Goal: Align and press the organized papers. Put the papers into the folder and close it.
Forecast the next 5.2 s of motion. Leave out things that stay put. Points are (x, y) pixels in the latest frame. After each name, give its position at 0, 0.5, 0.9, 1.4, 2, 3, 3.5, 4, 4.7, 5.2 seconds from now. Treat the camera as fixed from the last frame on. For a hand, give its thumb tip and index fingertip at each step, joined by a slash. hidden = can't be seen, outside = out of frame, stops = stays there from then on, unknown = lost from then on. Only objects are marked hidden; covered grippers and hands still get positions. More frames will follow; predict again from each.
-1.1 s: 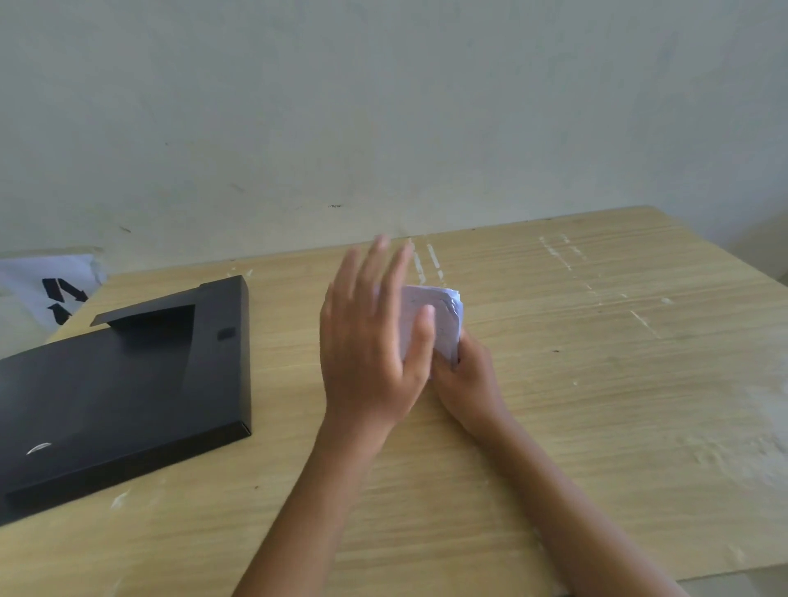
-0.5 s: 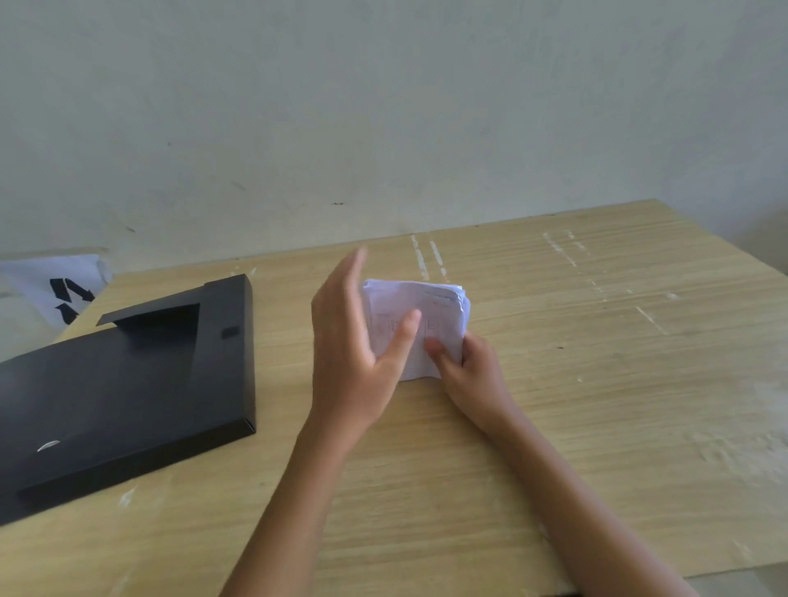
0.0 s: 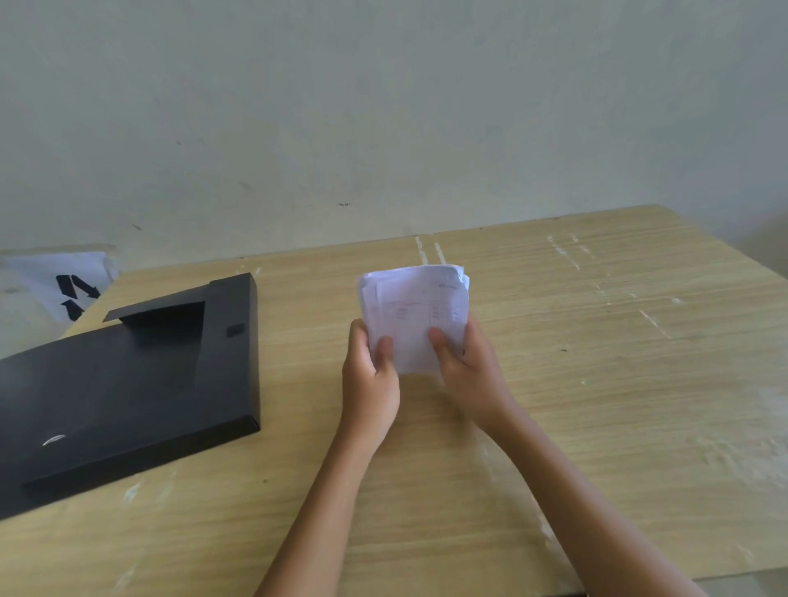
stack of white papers: (415, 319) (417, 321) (419, 298) (417, 337) (419, 348) (110, 345) (176, 359) (187, 361) (178, 360) (178, 360)
left hand: (383, 340)/(385, 339) (389, 327)/(394, 325) (395, 310)/(405, 300) (376, 325)/(403, 308) (409, 328)/(429, 312) (69, 344)/(78, 345) (148, 352)/(137, 355) (162, 335)/(172, 368) (142, 367)/(145, 346) outside
right hand: (435, 330)/(432, 310) (430, 331)/(433, 338) (431, 312)/(429, 288) (429, 338)/(465, 267) (437, 348)/(428, 339) (194, 362)/(205, 331) (214, 366)/(227, 330) (214, 367)/(228, 329) (179, 368)/(184, 342) (82, 466)/(72, 432)

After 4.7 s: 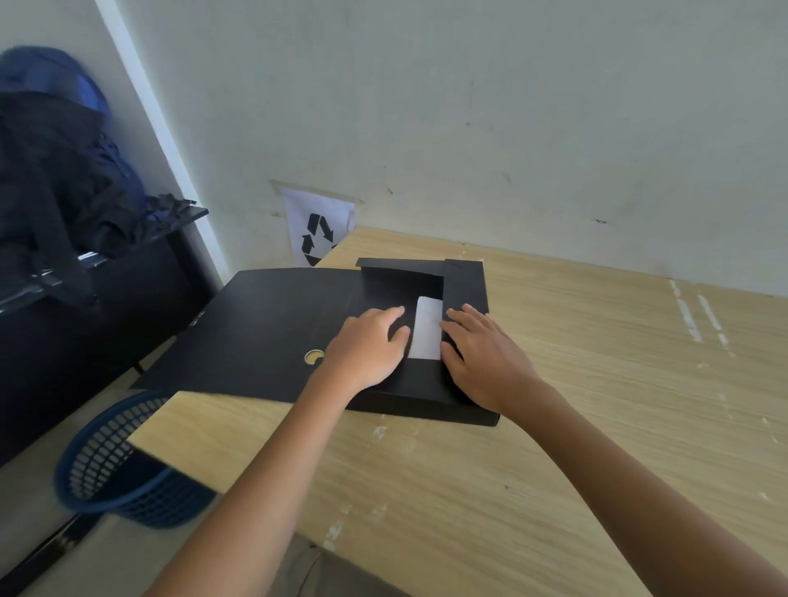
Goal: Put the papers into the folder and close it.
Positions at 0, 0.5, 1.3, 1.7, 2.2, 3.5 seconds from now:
black box folder: (404, 342) (404, 342) (398, 335) (399, 341) (423, 333) (630, 320)
left hand: (406, 324)/(403, 304) (243, 375)/(221, 358) (214, 358)/(135, 336) (271, 305)/(237, 264) (426, 377)/(454, 365) (643, 384)/(639, 325)
right hand: (440, 338)/(439, 314) (352, 392)/(344, 358) (372, 371)/(359, 356) (454, 364)/(477, 335) (538, 347)/(521, 318) (695, 396)/(733, 351)

